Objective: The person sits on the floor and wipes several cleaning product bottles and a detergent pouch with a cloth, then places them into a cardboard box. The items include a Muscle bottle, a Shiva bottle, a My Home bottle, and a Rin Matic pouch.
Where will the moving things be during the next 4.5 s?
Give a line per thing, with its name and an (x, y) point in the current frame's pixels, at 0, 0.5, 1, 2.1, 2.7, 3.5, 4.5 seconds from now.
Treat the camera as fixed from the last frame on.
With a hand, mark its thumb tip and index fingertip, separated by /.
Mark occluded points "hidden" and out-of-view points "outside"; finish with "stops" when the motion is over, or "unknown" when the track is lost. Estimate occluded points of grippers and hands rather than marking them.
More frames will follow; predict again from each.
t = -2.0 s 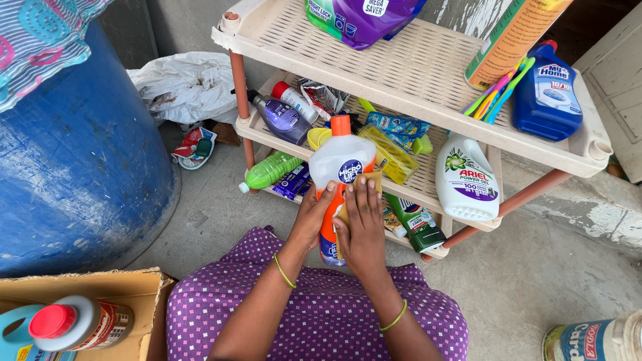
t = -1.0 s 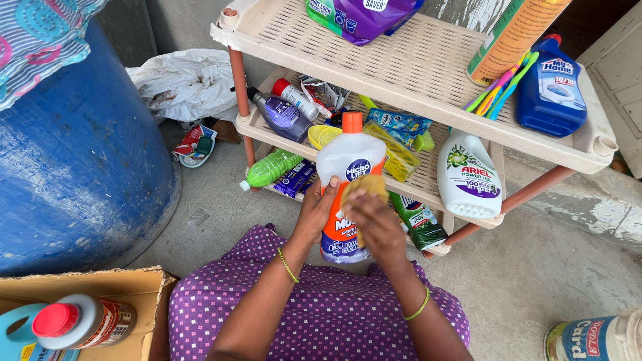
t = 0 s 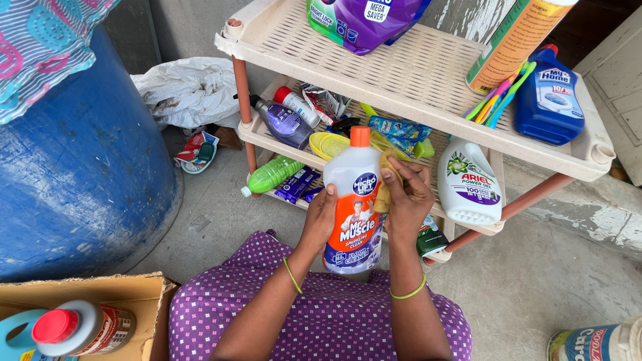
Mr Muscle bottle with orange cap: (354, 204) (351, 209) (352, 205) (342, 186) (352, 211) (350, 202) (348, 186)
mustard yellow cloth: (389, 178) (338, 166) (354, 154) (333, 237) (383, 209) (372, 219) (337, 220)
left hand: (331, 187)/(350, 190) (339, 196)/(349, 195) (341, 191)/(349, 192) (318, 170)/(332, 162) (326, 184)/(347, 188) (323, 180)/(342, 180) (319, 172)/(341, 172)
right hand: (382, 172)/(393, 157) (327, 185)/(323, 170) (340, 173)/(343, 158) (324, 254)/(321, 242) (379, 206)/(385, 193) (364, 225)/(370, 208) (335, 235)/(331, 218)

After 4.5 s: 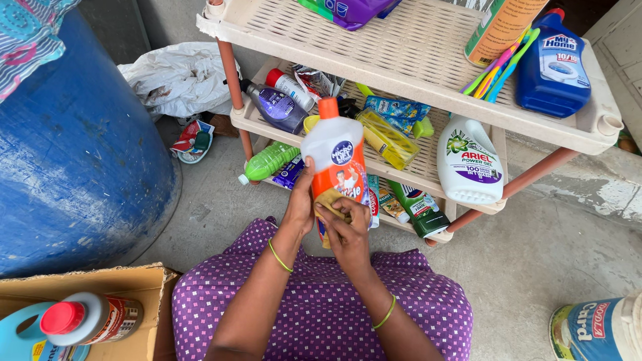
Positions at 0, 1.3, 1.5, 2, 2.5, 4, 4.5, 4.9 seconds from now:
Mr Muscle bottle with orange cap: (337, 172) (308, 160) (312, 161) (330, 185) (343, 200) (348, 200) (344, 204) (342, 202)
mustard yellow cloth: (327, 208) (329, 242) (342, 235) (408, 189) (376, 139) (386, 172) (513, 91) (496, 95)
left hand: (306, 160)/(330, 158) (258, 159)/(284, 145) (261, 158)/(287, 144) (294, 175)/(316, 164) (342, 204)/(333, 184) (351, 211)/(338, 185) (331, 204)/(334, 187) (326, 201)/(331, 187)
right hand: (326, 223)/(320, 207) (323, 240)/(330, 224) (342, 234)/(345, 227) (411, 189)/(421, 180) (366, 166)/(367, 140) (375, 172)/(385, 145) (507, 103)/(532, 73) (483, 97)/(509, 76)

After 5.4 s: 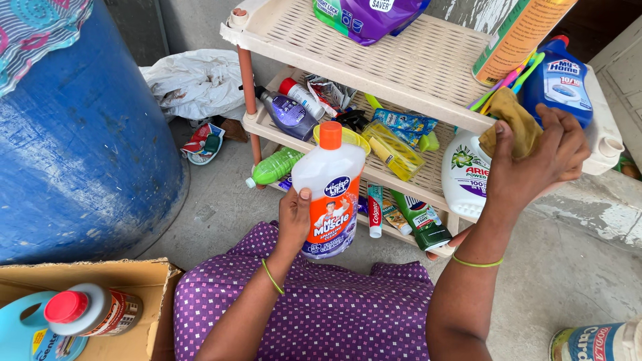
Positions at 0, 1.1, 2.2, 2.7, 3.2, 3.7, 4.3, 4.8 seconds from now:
Mr Muscle bottle with orange cap: (329, 195) (36, 288) outside outside outside outside hidden hidden
left hand: (306, 191)/(316, 185) (49, 285)/(67, 249) outside outside outside (104, 243)/(85, 203) (390, 117)/(387, 80) (505, 55)/(497, 26)
right hand: (496, 125)/(535, 114) (121, 263)/(112, 213) (93, 334)/(82, 312) (104, 334)/(92, 321) (105, 314)/(95, 295) (227, 194)/(222, 171) (503, 92)/(510, 70) (533, 68)/(547, 45)

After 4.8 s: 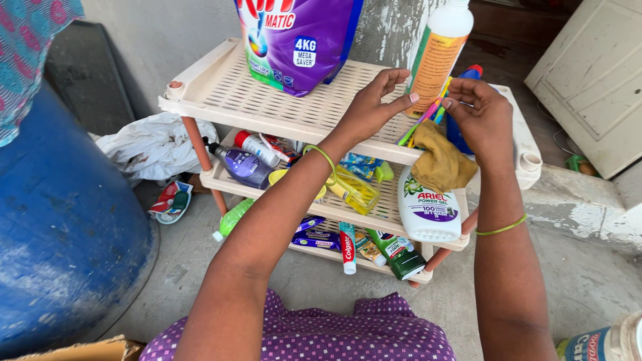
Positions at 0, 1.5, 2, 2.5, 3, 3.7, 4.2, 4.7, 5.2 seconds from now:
mustard yellow cloth: (441, 160) (441, 160) (441, 160) (441, 160) (419, 166) (302, 207) (303, 201) (311, 234) (327, 230)
white and orange Shiva bottle with green cap: (437, 58) (388, 70) (327, 182) (311, 211) (299, 222) (297, 228) (299, 235) (292, 226) (303, 223)
left hand: (417, 97)/(408, 72) (384, 92)/(363, 44) (324, 204)/(309, 163) (306, 230)/(296, 195) (284, 233)/(291, 207) (283, 236)/(291, 214) (289, 239)/(293, 213) (279, 235)/(285, 213) (298, 239)/(281, 209)
right hand: (446, 105)/(453, 83) (377, 111)/(400, 47) (323, 226)/(340, 163) (303, 251)/(329, 194) (392, 181)/(415, 156) (301, 241)/(301, 213) (301, 226)/(309, 193) (285, 261)/(320, 214) (295, 249)/(324, 203)

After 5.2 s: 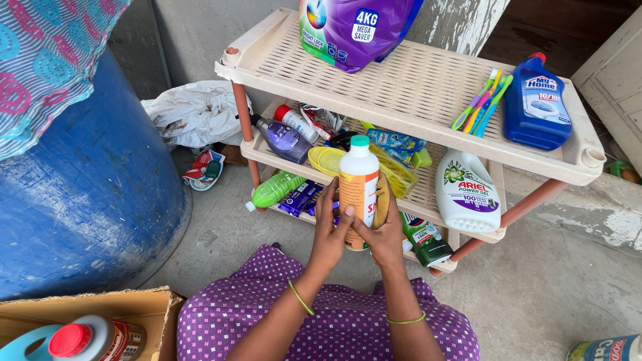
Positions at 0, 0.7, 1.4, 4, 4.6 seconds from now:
mustard yellow cloth: (381, 202) (380, 165) (339, 115) (360, 113) (391, 118)
white and orange Shiva bottle with green cap: (358, 193) (356, 155) (310, 103) (326, 106) (352, 110)
left hand: (352, 208)/(334, 179) (387, 239)/(364, 196) (375, 211)/(361, 169) outside/(541, 350) (452, 344)/(450, 332)
right hand: (348, 217)/(378, 176) (340, 182)/(374, 139) (301, 139)/(329, 80) (319, 141)/(343, 85) (346, 145)/(373, 87)

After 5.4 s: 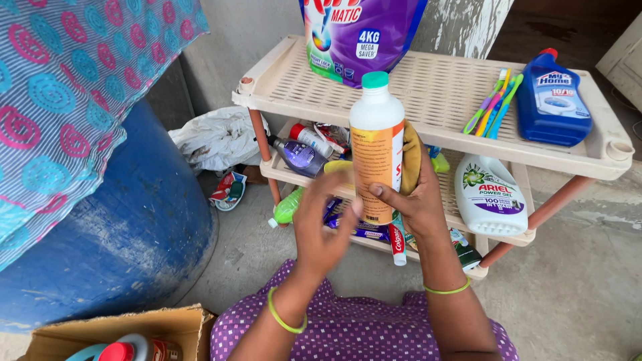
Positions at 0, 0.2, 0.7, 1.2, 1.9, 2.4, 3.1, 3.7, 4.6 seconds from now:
mustard yellow cloth: (410, 157) (394, 168) (399, 116) (377, 158) (330, 190) (355, 182) (350, 201) (364, 197) (363, 191)
white and orange Shiva bottle with green cap: (377, 149) (364, 158) (373, 154) (346, 195) (327, 210) (350, 232) (360, 244) (349, 209) (354, 220)
left hand: (362, 209)/(353, 184) (361, 165)/(336, 121) (373, 162)/(350, 118) (340, 203)/(322, 159) (324, 220)/(305, 183) (337, 232)/(325, 191) (331, 224)/(376, 224) (348, 210)/(337, 184) (350, 220)/(342, 194)
right hand: (370, 188)/(394, 124) (359, 192)/(392, 130) (400, 144)/(406, 106) (385, 156)/(373, 140) (328, 221)/(319, 200) (378, 174)/(353, 173) (389, 218)/(354, 192) (347, 220)/(356, 189) (353, 215)/(350, 206)

